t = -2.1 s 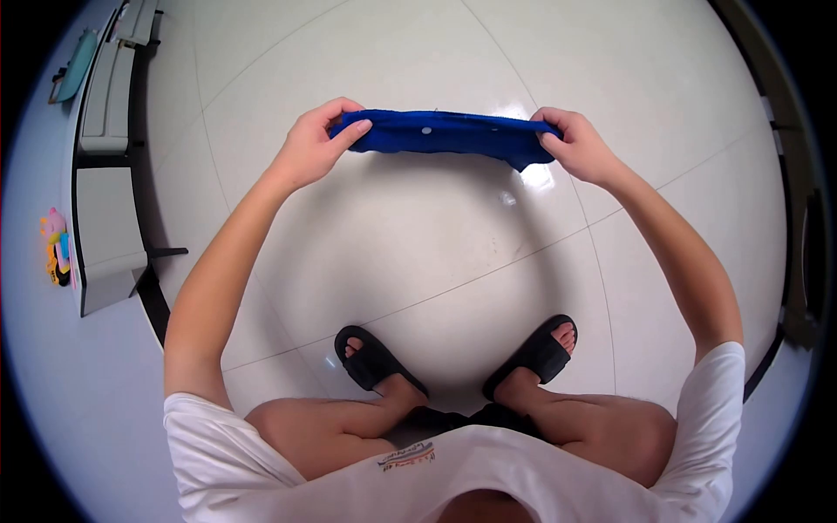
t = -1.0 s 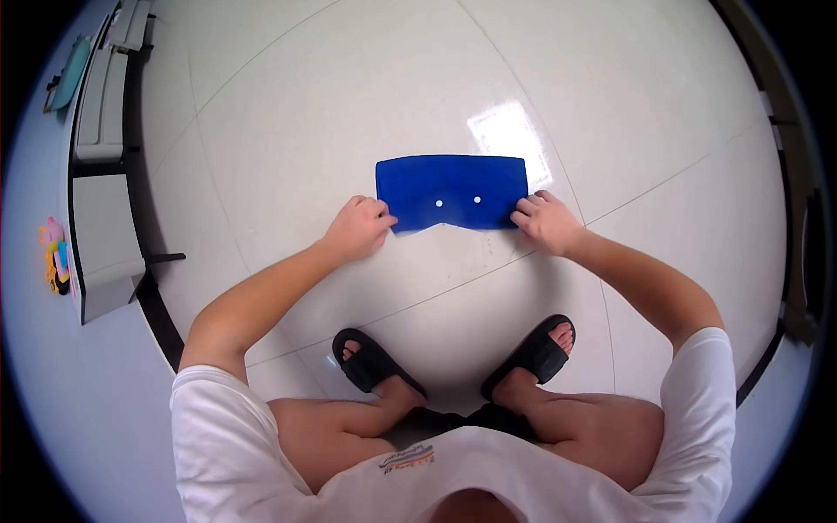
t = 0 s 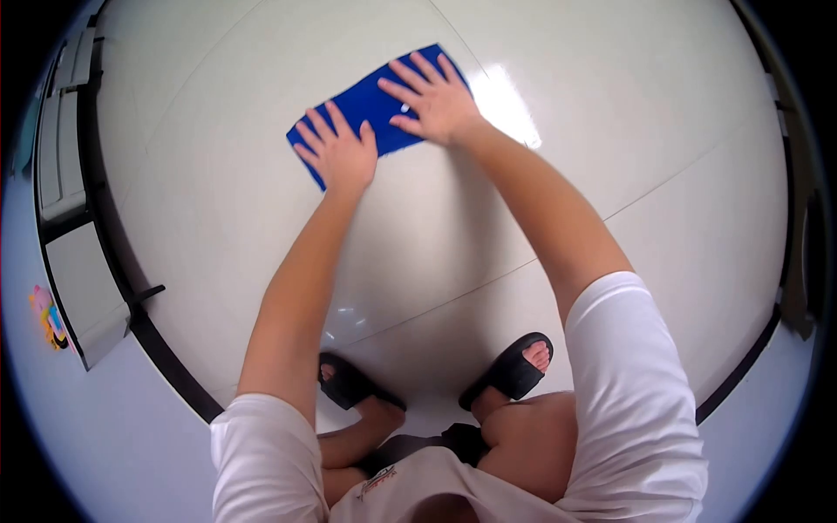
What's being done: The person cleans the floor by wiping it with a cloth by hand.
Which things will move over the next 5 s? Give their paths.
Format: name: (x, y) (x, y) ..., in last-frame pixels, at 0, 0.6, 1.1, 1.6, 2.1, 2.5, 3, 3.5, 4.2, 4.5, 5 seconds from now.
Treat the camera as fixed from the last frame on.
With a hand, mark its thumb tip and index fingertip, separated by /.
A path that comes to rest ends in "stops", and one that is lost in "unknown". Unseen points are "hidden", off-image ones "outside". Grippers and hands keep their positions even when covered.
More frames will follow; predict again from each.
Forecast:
blue cleaning cloth: (377, 114) (480, 194) (448, 312) (517, 158) (454, 298) (465, 151) (531, 119) (547, 271) (603, 167) (559, 204) (424, 308)
left hand: (365, 123)/(327, 102) (463, 201)/(456, 158) (434, 316)/(431, 280) (505, 159)/(500, 120) (441, 299)/(440, 264) (453, 151)/(421, 123) (525, 123)/(500, 86) (539, 271)/(562, 242) (594, 164)/(602, 131) (550, 207)/(564, 173) (411, 318)/(422, 289)
right hand: (393, 119)/(383, 81) (498, 218)/(501, 179) (463, 329)/(471, 296) (528, 167)/(546, 134) (462, 315)/(469, 279) (476, 162)/(469, 124) (551, 122)/(558, 86) (539, 291)/(566, 267) (602, 174)/(631, 155) (555, 217)/(583, 192) (430, 332)/(439, 298)

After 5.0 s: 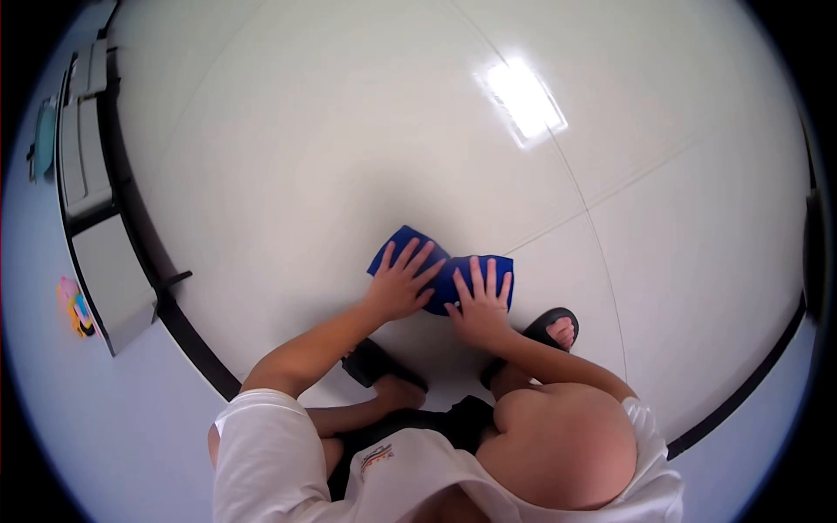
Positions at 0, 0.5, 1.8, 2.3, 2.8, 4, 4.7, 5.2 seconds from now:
blue cleaning cloth: (443, 280) (474, 121) (402, 268) (334, 178) (348, 205) (329, 210) (420, 275) (400, 243)
left hand: (431, 290)/(440, 260) (458, 128)/(458, 89) (402, 291)/(367, 273) (328, 191)/(297, 177) (356, 228)/(325, 216) (329, 228)/(299, 219) (423, 294)/(391, 278) (390, 249)/(364, 227)
right hand: (450, 304)/(458, 269) (484, 138)/(502, 95) (423, 285)/(393, 259) (339, 182)/(314, 145) (360, 202)/(332, 171) unknown

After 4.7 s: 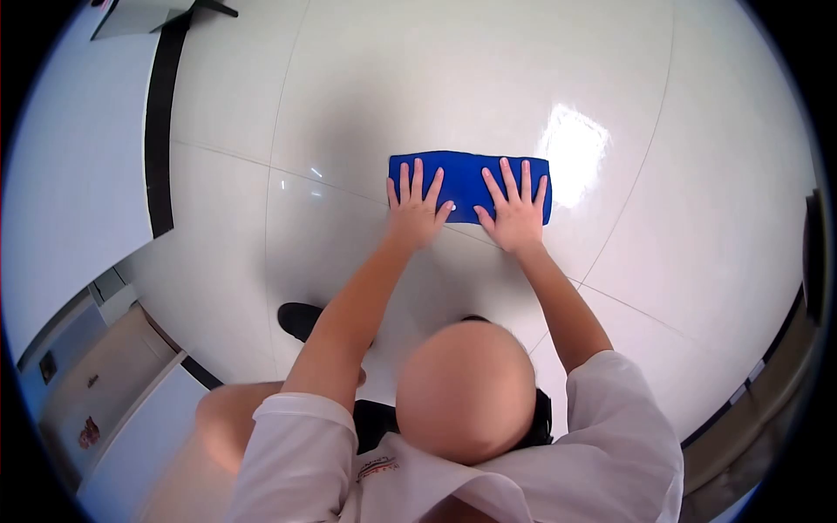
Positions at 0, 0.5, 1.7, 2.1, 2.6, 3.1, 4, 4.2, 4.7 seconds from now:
blue cleaning cloth: (468, 188) (483, 152) (476, 142) (478, 143) (483, 141) (479, 139) outside outside (504, 4)
left hand: (450, 204)/(438, 167) (465, 146)/(468, 112) (446, 141)/(462, 110) (447, 140)/(464, 113) (460, 139)/(459, 103) (472, 133)/(480, 97) outside outside (488, 2)/outside
right hand: (479, 209)/(485, 169) (483, 171)/(491, 135) (546, 179)/(568, 157) (475, 140)/(517, 128) (474, 145)/(498, 114) (473, 146)/(511, 132) outside outside (503, 14)/(544, 10)

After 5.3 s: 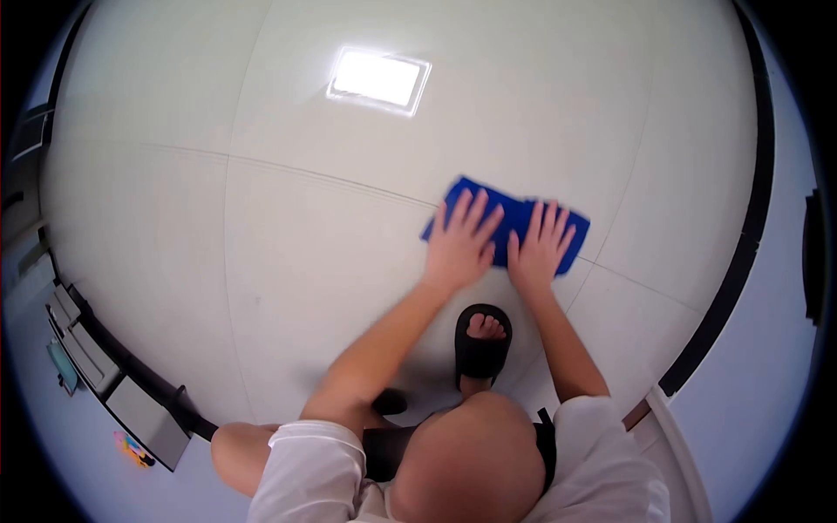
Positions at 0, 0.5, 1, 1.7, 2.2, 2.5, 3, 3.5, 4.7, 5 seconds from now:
blue cleaning cloth: (507, 230) (300, 180) (346, 256) (234, 243) (233, 253) (270, 289) (277, 334) (288, 323) (270, 351) (220, 331)
left hand: (489, 245)/(499, 206) (293, 197)/(266, 173) (339, 271)/(319, 236) (229, 261)/(207, 241) (236, 277)/(213, 260) (286, 318)/(261, 304) (265, 351)/(263, 329) (296, 337)/(272, 321) (273, 367)/(254, 356) (225, 347)/(207, 339)
right hand: (511, 232)/(539, 201) (300, 182)/(294, 143) (351, 260)/(339, 222) (230, 248)/(217, 220) (232, 261)/(214, 238) (274, 304)/(250, 284) (272, 321)/(275, 302) (310, 327)/(289, 315) (278, 348)/(258, 340) (227, 321)/(211, 315)

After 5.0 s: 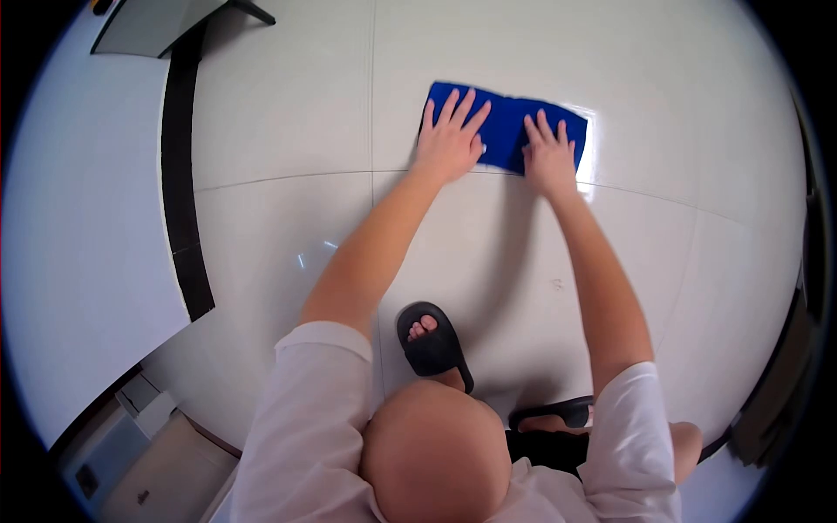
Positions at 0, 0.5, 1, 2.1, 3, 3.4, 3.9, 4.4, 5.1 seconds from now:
blue cleaning cloth: (504, 132) (432, 137) (481, 202) (227, 245) (501, 182) (247, 292) (243, 289) (225, 214) (271, 361)
left hand: (476, 139)/(486, 104) (400, 153)/(402, 116) (494, 216)/(514, 179) (223, 238)/(206, 240) (506, 190)/(500, 151) (245, 293)/(227, 290) (232, 276)/(216, 279) (222, 191)/(206, 187) (271, 349)/(254, 352)
right hand: (527, 150)/(527, 118) (457, 162)/(451, 127) (510, 219)/(520, 181) (493, 209)/(513, 175) (519, 226)/(535, 189) (445, 216)/(444, 174) (414, 227)/(413, 187) stops

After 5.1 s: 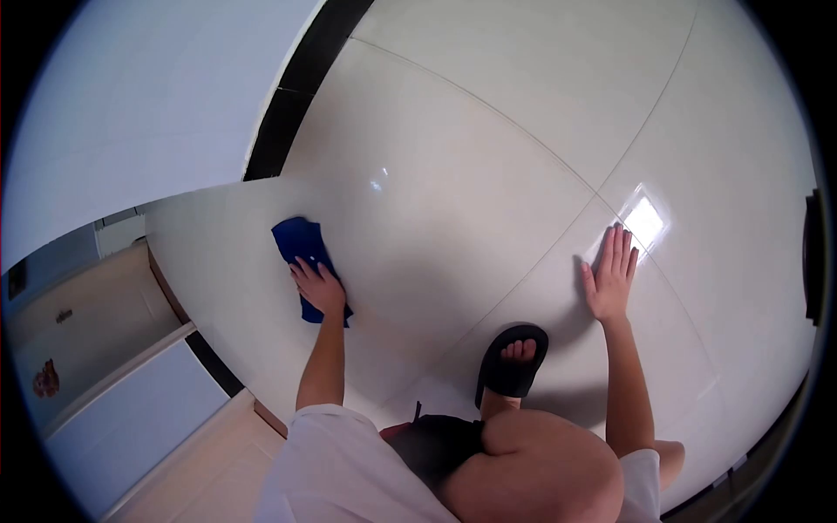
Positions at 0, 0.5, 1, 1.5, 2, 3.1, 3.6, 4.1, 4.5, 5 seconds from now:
blue cleaning cloth: (311, 271) (367, 190) (360, 73) (391, 42) (368, 59) (583, 22) (604, 64) (646, 142) (657, 147) (662, 158)
left hand: (322, 259)/(298, 251) (395, 180)/(369, 154) (389, 63)/(369, 37) (408, 56)/(387, 28) (393, 59)/(371, 31) (610, 46)/(617, 21) (626, 91)/(634, 62) (658, 178)/(679, 149) (652, 174)/(668, 139) (653, 161)/(669, 135)
right hand: (585, 262)/(614, 228) (589, 253)/(616, 219) (594, 116)/(622, 94) (594, 118)/(621, 94) (604, 113)/(631, 89) (618, 116)/(645, 93) (644, 116)/(660, 84) (675, 195)/(686, 165) (677, 178)/(677, 163) (676, 188)/(674, 177)

